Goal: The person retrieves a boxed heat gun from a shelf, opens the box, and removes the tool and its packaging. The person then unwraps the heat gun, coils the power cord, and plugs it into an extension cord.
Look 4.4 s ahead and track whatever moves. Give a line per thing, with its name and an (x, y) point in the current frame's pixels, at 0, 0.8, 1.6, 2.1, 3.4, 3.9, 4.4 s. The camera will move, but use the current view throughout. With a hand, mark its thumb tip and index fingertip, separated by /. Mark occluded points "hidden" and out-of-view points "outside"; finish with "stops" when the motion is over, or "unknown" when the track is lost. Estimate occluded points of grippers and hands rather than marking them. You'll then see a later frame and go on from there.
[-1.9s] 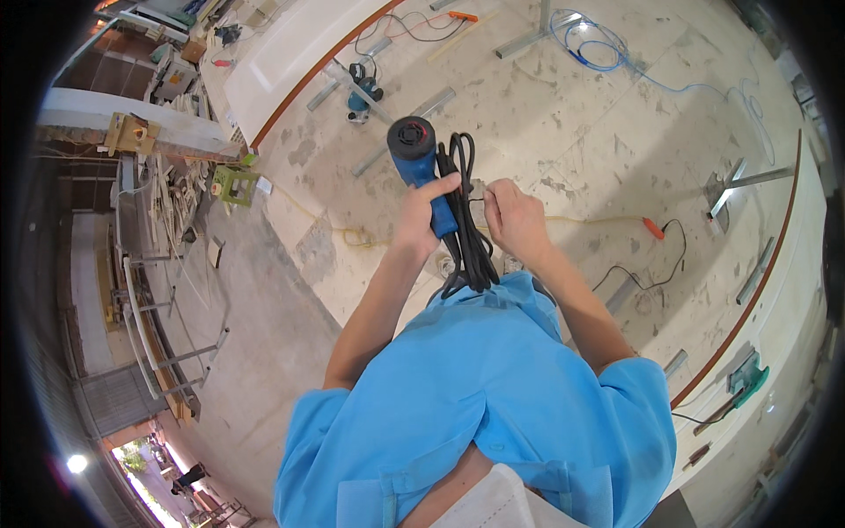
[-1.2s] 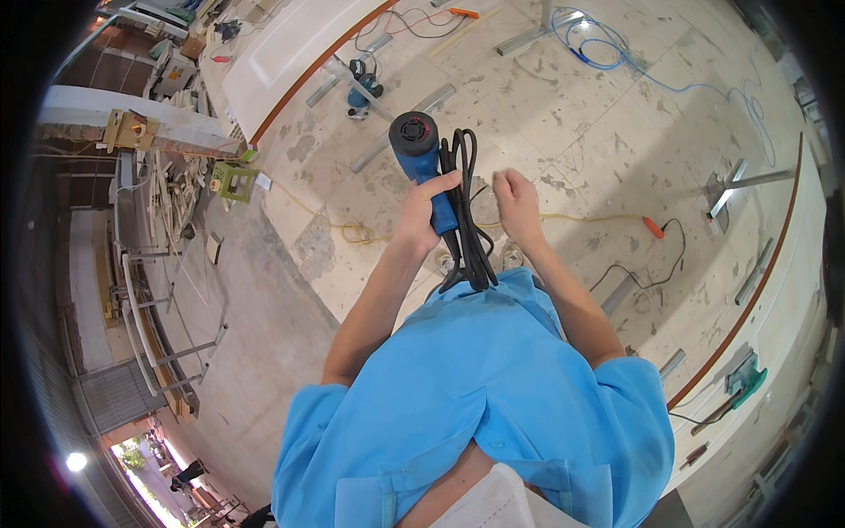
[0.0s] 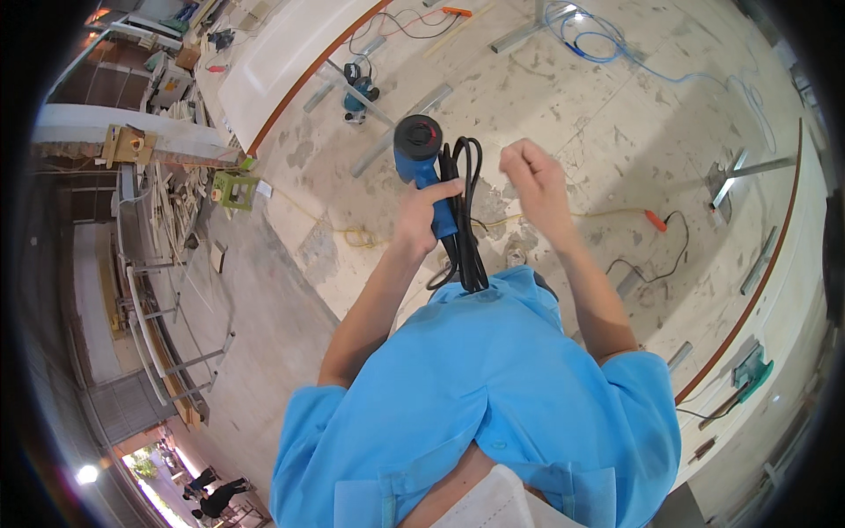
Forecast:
blue heat gun with black power cord: (419, 154) (412, 149) (416, 148) (417, 148) (371, 149) (409, 183) (326, 215)
left hand: (456, 173)/(456, 172) (452, 169)/(454, 171) (454, 168)/(457, 169) (455, 171)/(458, 173) (392, 151)/(407, 156) (444, 205)/(426, 185) (353, 224)/(346, 219)
right hand: (501, 167)/(500, 171) (480, 203)/(484, 197) (492, 184)/(493, 207) (490, 206)/(488, 193) (600, 173)/(603, 185) (452, 154)/(433, 176) (389, 179)/(392, 183)

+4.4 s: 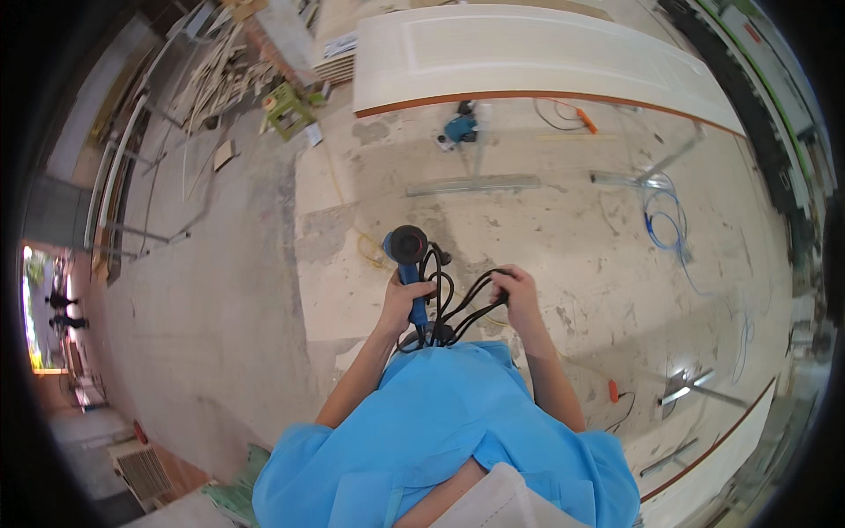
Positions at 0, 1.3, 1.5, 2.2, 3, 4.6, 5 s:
blue heat gun with black power cord: (407, 253) (244, 73) (255, 55) outside outside outside outside
left hand: (430, 284)/(421, 270) (250, 92)/(253, 90) (259, 72)/(263, 67) outside outside outside outside
right hand: (493, 273)/(491, 276) (300, 124)/(306, 123) (305, 102)/(313, 103) (363, 7)/(344, 14) outside (624, 47)/(637, 49) (595, 5)/(597, 8)

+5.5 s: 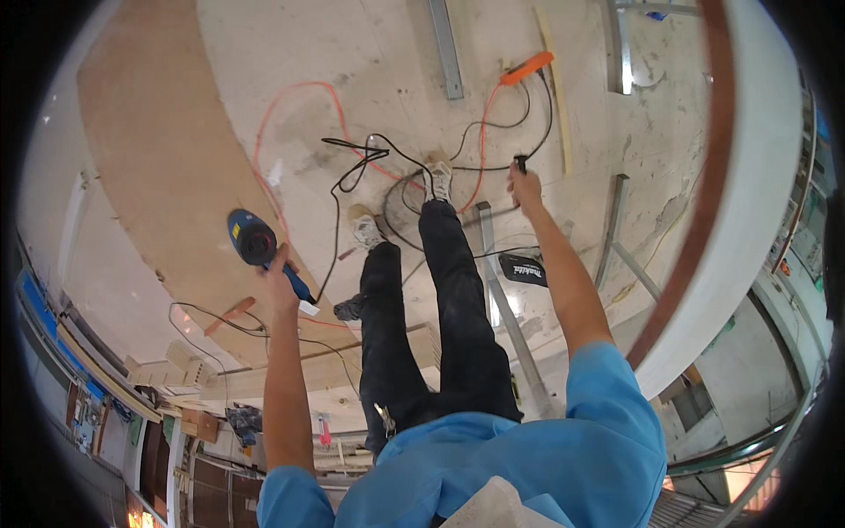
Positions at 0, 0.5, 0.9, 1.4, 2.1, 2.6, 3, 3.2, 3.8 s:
blue heat gun with black power cord: (253, 239) (356, 197) (369, 217) (370, 208) (376, 202) (376, 201) (369, 196) (350, 214) (298, 275)
orange power strip: (527, 67) (527, 67) (496, 93) (470, 144) (470, 144) (470, 144) (468, 139) (474, 118) (512, 225)
left hand: (284, 245)/(278, 250) (387, 210)/(382, 211) (400, 232)/(395, 231) (399, 222)/(401, 223) (406, 216)/(399, 213) (407, 215)/(401, 212) (401, 213)/(396, 213) (379, 230)/(372, 230) (335, 327)/(326, 292)
right hand: (511, 164)/(510, 182) (528, 96)/(537, 98) (511, 105)/(516, 111) (456, 163)/(461, 168) (477, 156)/(485, 162) (471, 156)/(476, 157) (463, 143)/(474, 144) (486, 119)/(495, 122) (346, 329)/(345, 303)

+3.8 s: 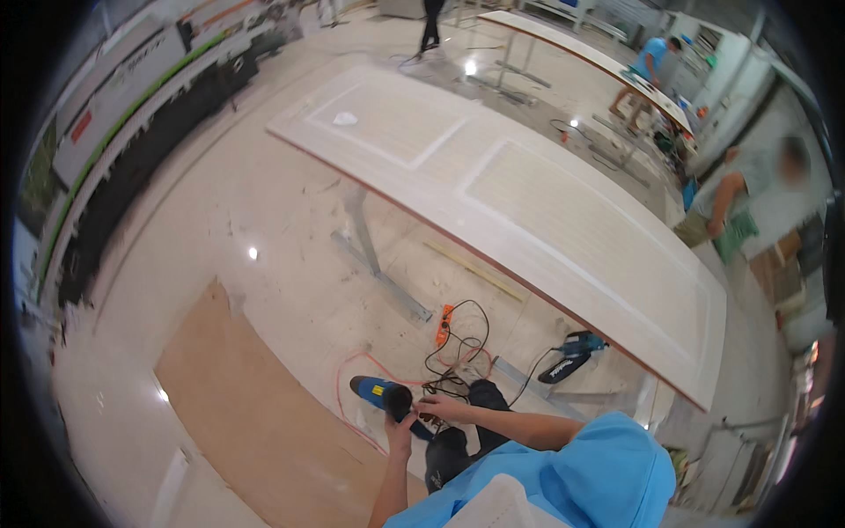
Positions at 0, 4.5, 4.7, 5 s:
left hand: (412, 414)/(401, 402) (428, 364)/(428, 352) (487, 431)/(493, 425) (532, 468)/(522, 472)

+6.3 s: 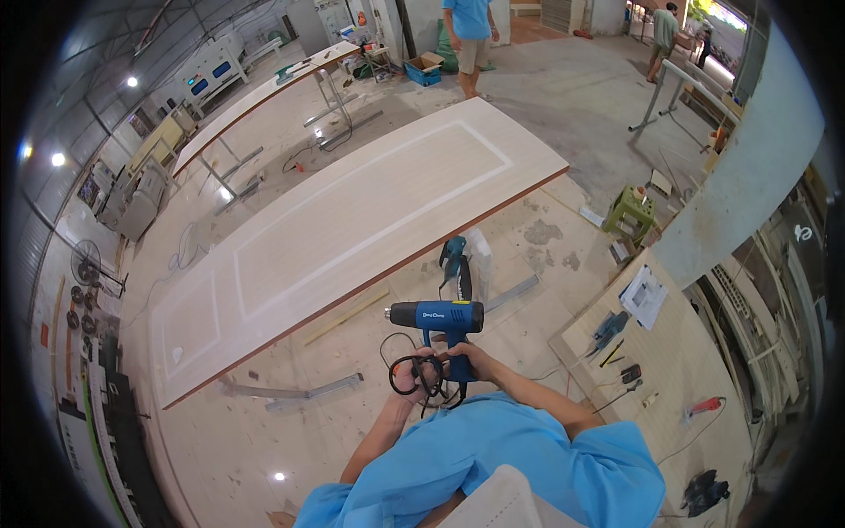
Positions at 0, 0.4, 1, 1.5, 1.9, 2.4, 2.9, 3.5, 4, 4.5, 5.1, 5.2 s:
blue heat gun with black power cord: (440, 317) (449, 317) (469, 312) (462, 314) (448, 323) (453, 321) (526, 281) (579, 302) (573, 312) (567, 311) (477, 207) (426, 169)
left hand: (417, 351)/(432, 349) (428, 356)/(439, 355) (438, 369)/(451, 369) (436, 361)/(445, 363) (425, 353)/(433, 361) (435, 360)/(438, 365) (407, 375)/(416, 384) (396, 388)/(402, 400) (406, 403)/(411, 414) (398, 401)/(406, 417) (393, 391)/(395, 386) (392, 387)/(393, 379)
right hand: (451, 351)/(435, 341) (457, 348)/(443, 342) (463, 339)/(462, 335) (455, 347)/(455, 340) (451, 360)/(446, 349) (455, 358)/(451, 346) (505, 315)/(508, 305) (556, 323)/(562, 317) (550, 334)/(555, 328) (546, 335)/(551, 329) (485, 256)/(487, 226) (453, 218)/(452, 187)

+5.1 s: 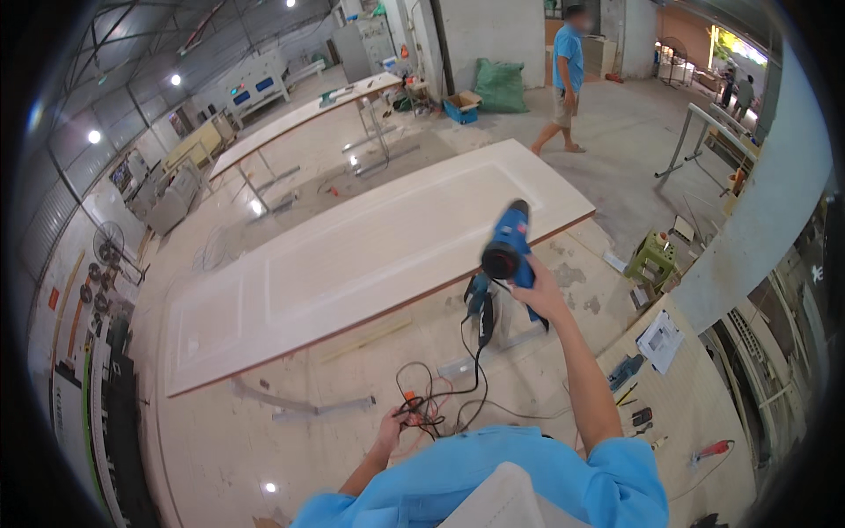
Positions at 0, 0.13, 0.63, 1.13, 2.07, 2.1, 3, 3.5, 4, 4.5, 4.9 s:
blue heat gun with black power cord: (508, 242) (464, 202) (443, 188) (472, 187) (611, 287) (616, 286) (786, 298) (683, 299) (468, 354) (511, 331) (486, 340)
left hand: (407, 414)/(409, 410) (407, 410)/(408, 403) (420, 434)/(423, 427) (426, 427)/(432, 421) (363, 405)/(367, 405) (359, 402)/(363, 401) (245, 343)/(252, 345) (262, 408)/(255, 399) (445, 326)/(478, 330) (495, 302)/(513, 313) (464, 319)/(489, 324)
right hand: (513, 288)/(516, 260) (486, 250)/(487, 222) (460, 234)/(458, 207) (476, 243)/(479, 225) (584, 331)/(587, 312) (590, 330)/(593, 311) (762, 296)/(763, 285) (647, 330)/(645, 327) (475, 386)/(485, 364) (546, 334)/(536, 339) (564, 292)/(561, 301)

